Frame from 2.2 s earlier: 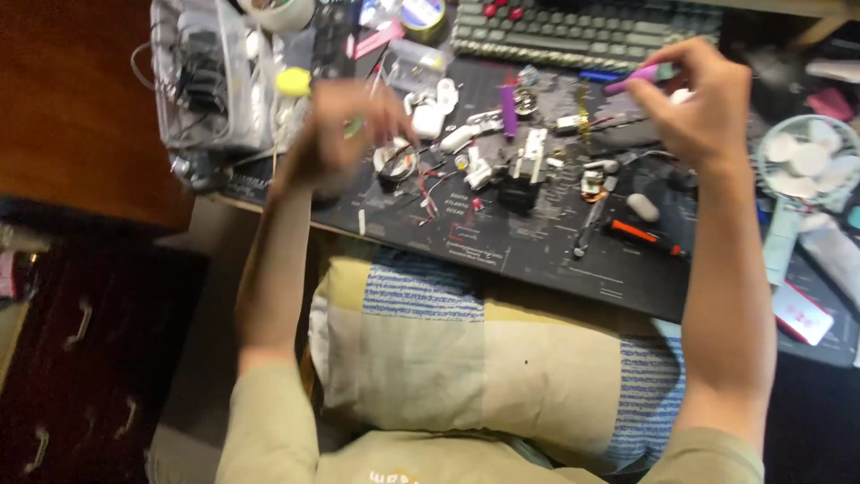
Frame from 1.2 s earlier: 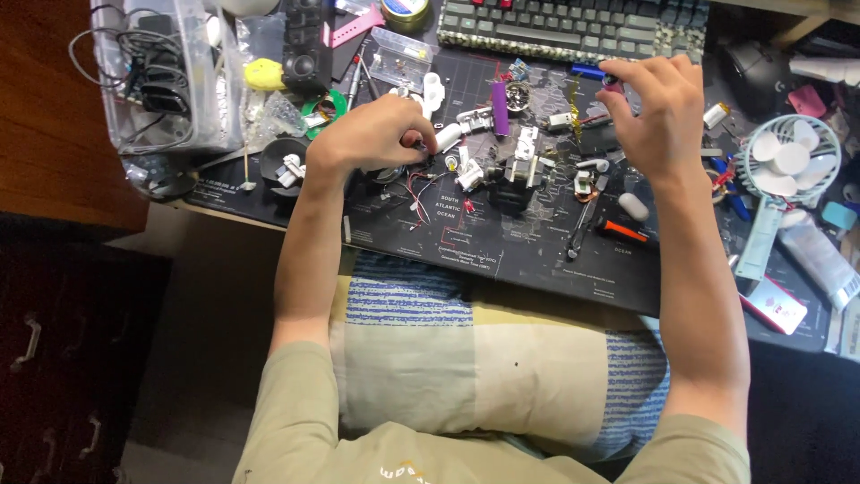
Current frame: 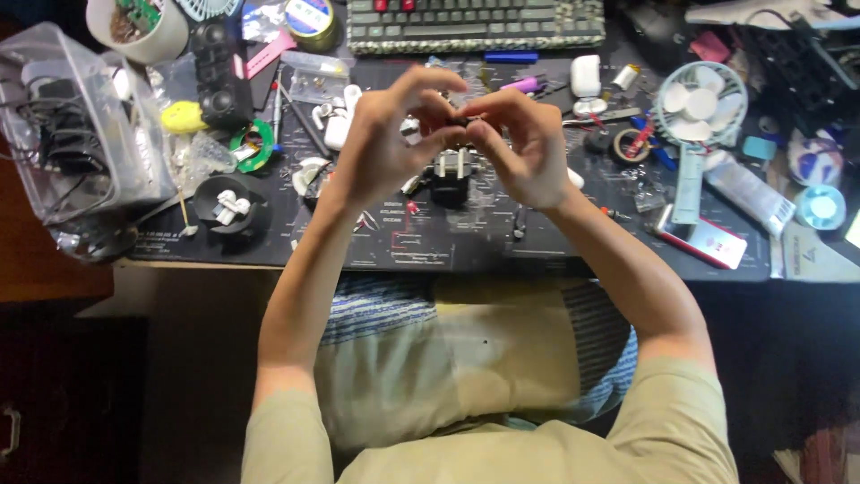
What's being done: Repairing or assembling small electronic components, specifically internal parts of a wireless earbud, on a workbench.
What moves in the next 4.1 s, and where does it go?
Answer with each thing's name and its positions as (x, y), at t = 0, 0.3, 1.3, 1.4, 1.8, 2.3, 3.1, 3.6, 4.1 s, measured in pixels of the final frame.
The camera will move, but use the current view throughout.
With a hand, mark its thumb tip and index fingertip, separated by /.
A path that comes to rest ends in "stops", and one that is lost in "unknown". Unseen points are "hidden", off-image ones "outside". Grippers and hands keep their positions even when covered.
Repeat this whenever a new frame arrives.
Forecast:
small black vise: (450, 177) (450, 177) (450, 177) (450, 177) (454, 166) (302, 153) (265, 145) (258, 160) (246, 157)
small black component: (458, 121) (476, 116) hidden hidden hidden hidden hidden hidden hidden
left hand: (470, 141)/(461, 92) (466, 121)/(465, 107) (381, 135)/(379, 133) (401, 149)/(396, 130) (463, 175)/(451, 137) (284, 165)/(273, 117) (287, 136)/(250, 110) (261, 152)/(245, 152) (249, 145)/(227, 125)
right hand: (471, 124)/(464, 115) (489, 112)/(479, 113) (504, 87)/(498, 92) (515, 77)/(515, 85) (504, 135)/(510, 139) (489, 123)/(492, 116) (455, 213)/(452, 197) (506, 281)/(502, 282) (518, 304)/(486, 285)

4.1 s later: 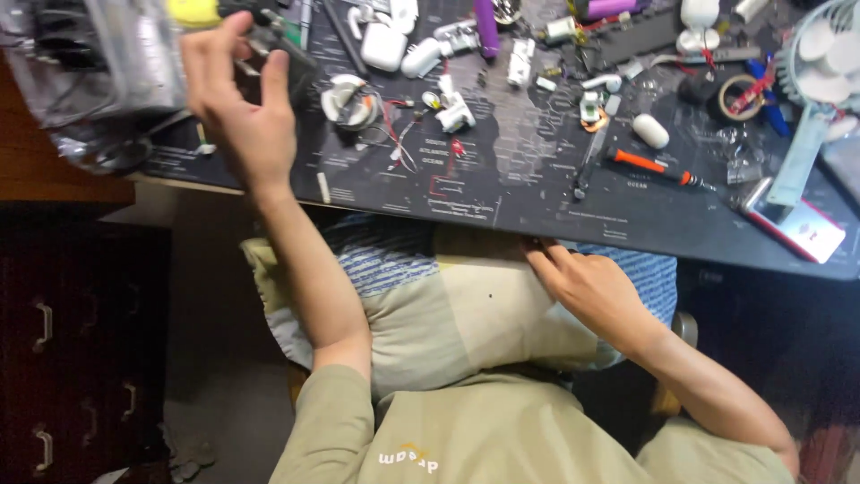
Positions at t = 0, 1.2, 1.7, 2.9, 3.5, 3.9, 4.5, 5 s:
small black vise: (273, 65) (259, 26) hidden (255, 45) stops
white earbud case inner frame: (454, 114) (454, 114) (454, 114) (446, 100) (418, 121) (444, 138) (450, 135) (457, 142)
left hand: (277, 49)/(251, 18) (283, 37)/(249, 2) (334, 21)/outside (448, 115)/(440, 96) (422, 146)/(431, 103) (444, 154)/(457, 131) (446, 148)/(455, 130) (445, 161)/(462, 137)
right hand: (562, 269)/(529, 244) (505, 141)/(499, 142) (494, 128)/(493, 128) (466, 147)/(468, 143) (474, 161)/(481, 158) (491, 175)/(494, 168) (492, 170)/(482, 176) (494, 168)/(480, 175)

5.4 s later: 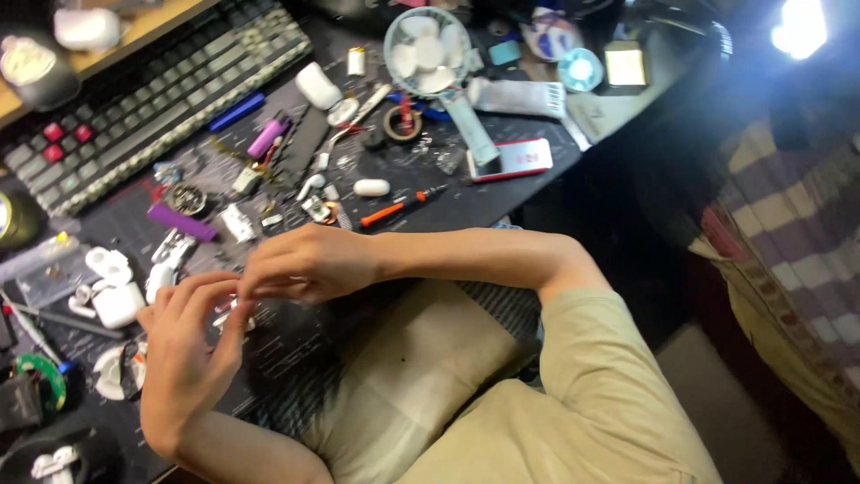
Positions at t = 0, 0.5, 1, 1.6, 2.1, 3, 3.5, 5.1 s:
small black vise: (16, 401) (16, 401) (16, 401) (16, 401) (16, 401) (16, 401) (16, 401) outside
tiny red component: hidden hidden (197, 294) (187, 304) (83, 406) outside outside hidden
white earbud charging case: (118, 305) (118, 305) (118, 305) (118, 305) (118, 305) (118, 305) (114, 311) (152, 341)
small whitish plastic part: hidden hidden hidden (487, 69) (527, 51) hidden hidden hidden
left hand: (249, 304)/(246, 291) (246, 269)/(235, 264) (190, 293)/(199, 286) (170, 304)/(183, 291) (80, 364)/(96, 355) outside outside outside
right hand: (260, 301)/(244, 299) (255, 274)/(228, 273) (454, 49)/(436, 31) (497, 65)/(493, 60) (541, 39)/(545, 38) (253, 316)/(229, 308) (149, 329)/(92, 318) unknown

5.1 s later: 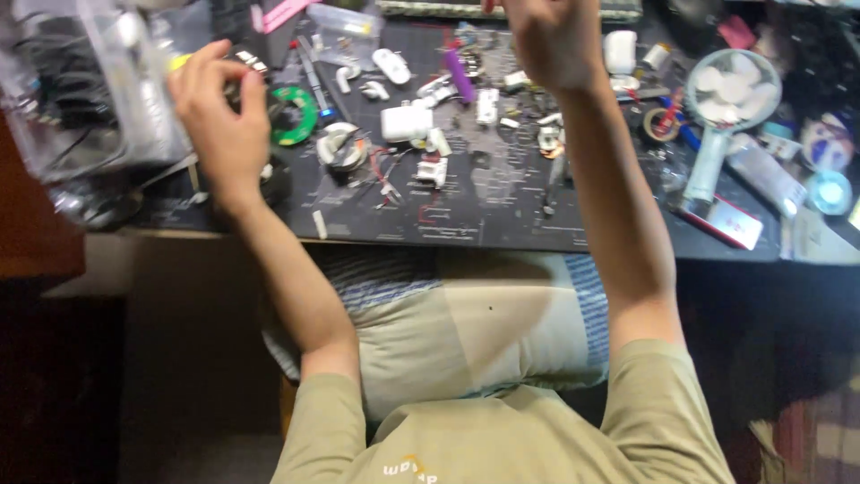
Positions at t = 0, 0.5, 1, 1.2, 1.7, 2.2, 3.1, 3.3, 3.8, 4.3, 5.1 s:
dark purple cylindrical battery: (460, 75) (460, 75) (460, 75) (460, 75) (462, 75) (511, 79) (599, 87) stops
small black vise: (245, 78) (241, 91) (245, 100) stops
tiny red component: hidden (245, 78) hidden hidden hidden hidden (445, 128) (445, 132) (519, 171) (518, 175) (440, 129)
small green circuit board with copper coil: (550, 140) (550, 140) (550, 140) (550, 140) (550, 140) (550, 140) (556, 138) (573, 132) (533, 154) (532, 175) (729, 100)
small silver battery with wires: (520, 84) (520, 84) (538, 32) (557, 16) (538, 51) (523, 79) stops
left hand: (247, 75)/(248, 80) (236, 84)/(239, 90) (399, 133)/(403, 140) (431, 136)/(427, 144) (426, 129)/(421, 136) (428, 125)/(425, 132) (442, 132)/(437, 137) (444, 136)/(440, 143) (515, 174)/(516, 174) (516, 177)/(518, 176) (443, 135)/(446, 137)

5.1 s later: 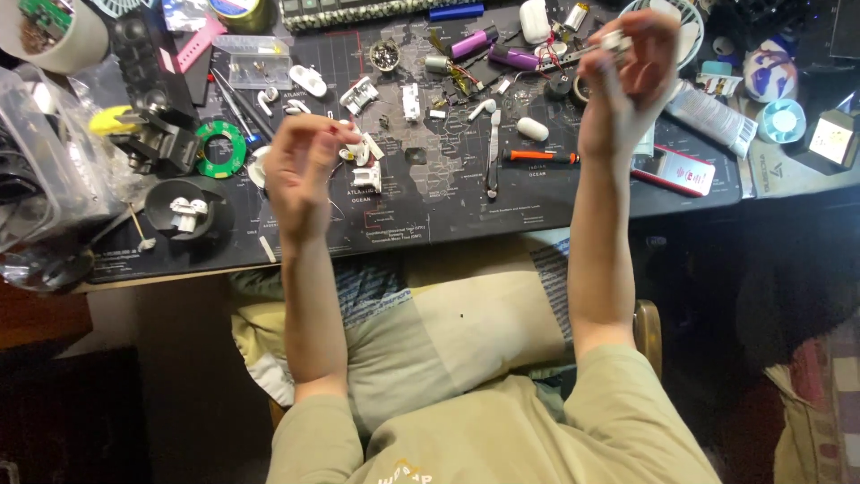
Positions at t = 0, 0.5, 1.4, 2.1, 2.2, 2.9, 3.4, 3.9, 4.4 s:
white earbud case inner frame: (367, 177) (367, 177) (367, 177) (367, 177) (367, 177) (367, 177) (367, 177) (367, 177) (372, 150)
tiny red component: (332, 128) (301, 119) (345, 126) (350, 121) (350, 121) (198, 111) (69, 178) (117, 168) hidden
small green circuit board with copper coil: (614, 43) (606, 36) (431, 168) stops
pale blue handheld fan: (676, 34) (676, 34) (676, 34) (767, 19) (770, 23) (707, 35) stops
white earbud charging case: (326, 147) (326, 147) hidden hidden hidden hidden (173, 218) (197, 211) hidden
left hand: (334, 134)/(341, 135) (300, 124)/(305, 126) (343, 128)/(340, 134) (345, 126)/(342, 129) (344, 125)/(342, 128) (199, 121)/(207, 121) (85, 190)/(100, 174) (107, 184)/(135, 174) (267, 131)/(274, 134)
right hand: (584, 49)/(614, 39) (577, 42)/(599, 21) (560, 96)/(584, 56) (758, 54)/(778, 25) (764, 59)/(785, 32) (621, 95)/(632, 80) (412, 158)/(406, 155) (360, 113)/(351, 112) (375, 159)/(366, 152)

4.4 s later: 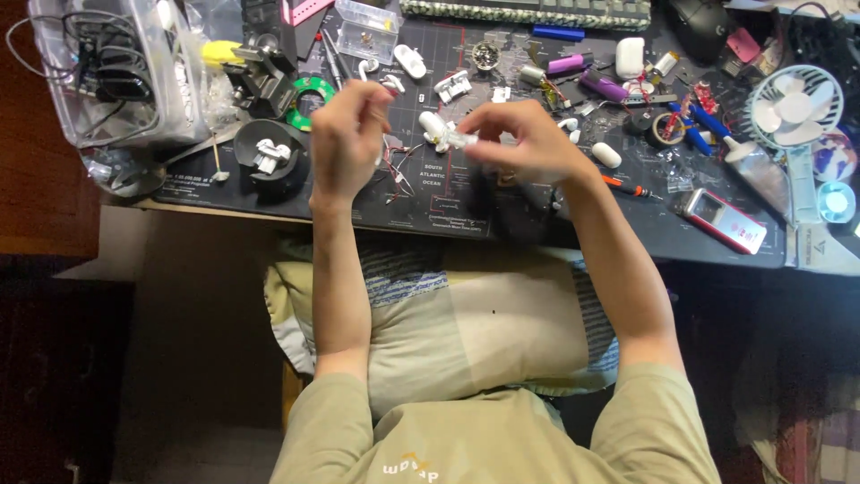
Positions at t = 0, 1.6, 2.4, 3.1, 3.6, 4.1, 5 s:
small black vise: (262, 81) (262, 81) (262, 81) (262, 81) (262, 81) (268, 71) (258, 34)
tiny red component: hidden hidden (285, 109) (103, 169) (63, 177) (60, 206) (72, 209)
left hand: (385, 97)/(384, 102) (180, 123)/(213, 139) (270, 104)/(287, 120) (100, 175)/(138, 175) (53, 194)/(74, 164) (61, 218)/(67, 175) (72, 217)/(84, 197)
right hand: (467, 148)/(459, 140) (518, 63)/(513, 67) (604, 12)/(593, 16) (531, 75)/(538, 67) (341, 93)/(322, 41) (259, 80)/(246, 50) outside

